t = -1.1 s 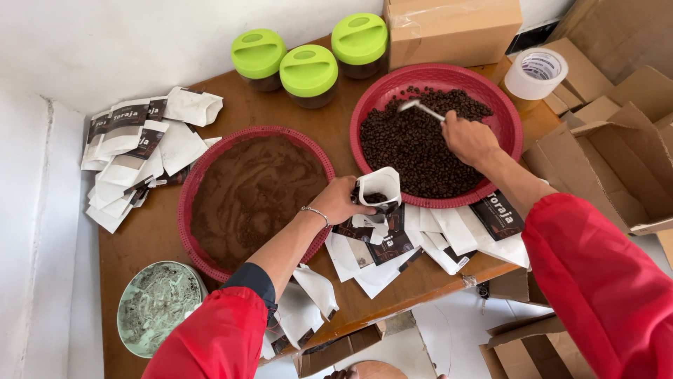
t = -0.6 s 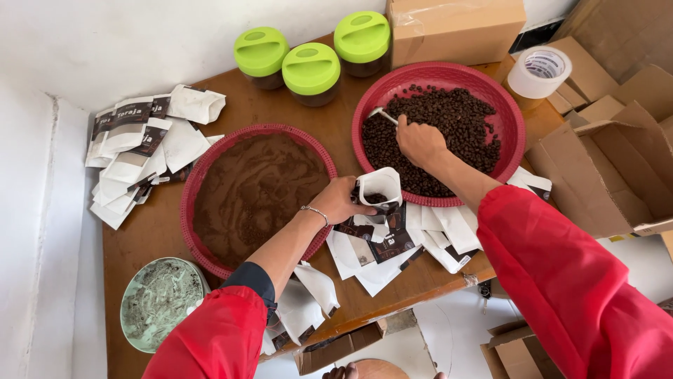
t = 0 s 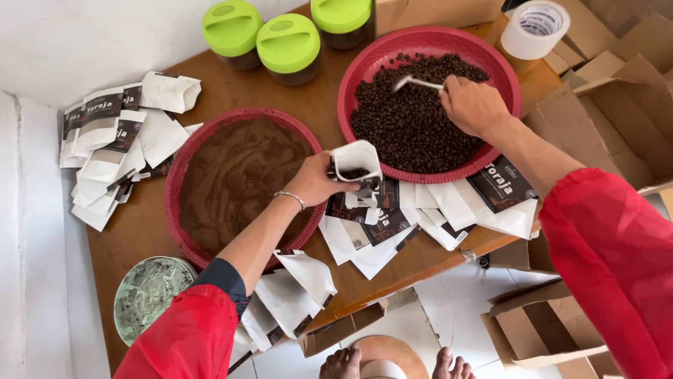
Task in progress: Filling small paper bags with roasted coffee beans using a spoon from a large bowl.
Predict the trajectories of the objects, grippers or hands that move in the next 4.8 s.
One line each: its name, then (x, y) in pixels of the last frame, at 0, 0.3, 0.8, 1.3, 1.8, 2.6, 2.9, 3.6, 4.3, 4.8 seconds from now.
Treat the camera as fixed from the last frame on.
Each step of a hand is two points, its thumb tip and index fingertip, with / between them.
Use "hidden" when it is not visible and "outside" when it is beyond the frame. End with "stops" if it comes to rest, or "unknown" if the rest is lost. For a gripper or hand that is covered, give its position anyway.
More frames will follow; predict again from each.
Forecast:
metal spoon: (424, 83) (385, 110) (407, 112) (406, 117) (418, 119) (467, 112) (452, 133) (437, 143) (439, 142) (448, 129)
white and dark brown paper coffee bag: (356, 168) (348, 157) (350, 160) (352, 163) (351, 163) (363, 161) (363, 162) (376, 157) (367, 141) (369, 144)
left hand: (361, 189)/(345, 166) (355, 180)/(342, 155) (357, 183)/(344, 156) (358, 185)/(346, 157) (358, 185)/(347, 156) (368, 185)/(359, 160) (368, 185)/(360, 160) (392, 186)/(353, 139) (378, 169)/(354, 120) (375, 174)/(354, 116)
right hand: (443, 93)/(452, 92) (396, 120)/(398, 120) (427, 117)/(420, 111) (435, 83)/(419, 99) (452, 95)/(439, 104) (509, 86)/(494, 107) (489, 102)/(476, 122) (467, 118)/(459, 139) (466, 117)/(454, 136) (485, 101)/(471, 120)

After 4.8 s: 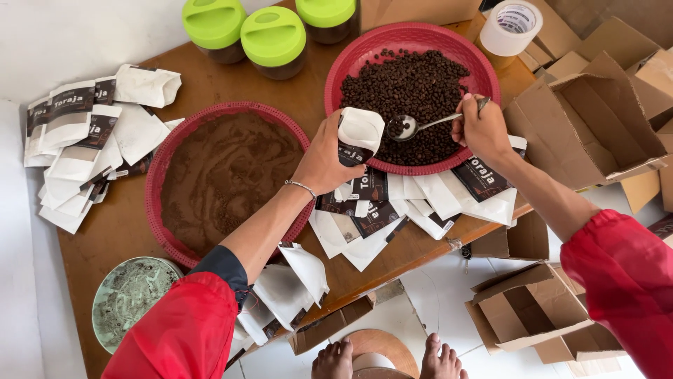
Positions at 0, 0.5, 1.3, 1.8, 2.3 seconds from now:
metal spoon: (433, 123) (474, 75) (445, 24) (441, 118) (399, 150)
white and dark brown paper coffee bag: (359, 137) (382, 128) (340, 124) (302, 105) (305, 121)
left hand: (365, 167)/(344, 110) (390, 167)/(360, 100) (358, 168)/(329, 100) (308, 154)/(290, 66) (315, 169)/(294, 92)
right hand: (468, 96)/(455, 114) (537, 30)/(524, 61) (506, 5)/(492, 37) (468, 94)/(466, 116) (415, 159)/(430, 139)

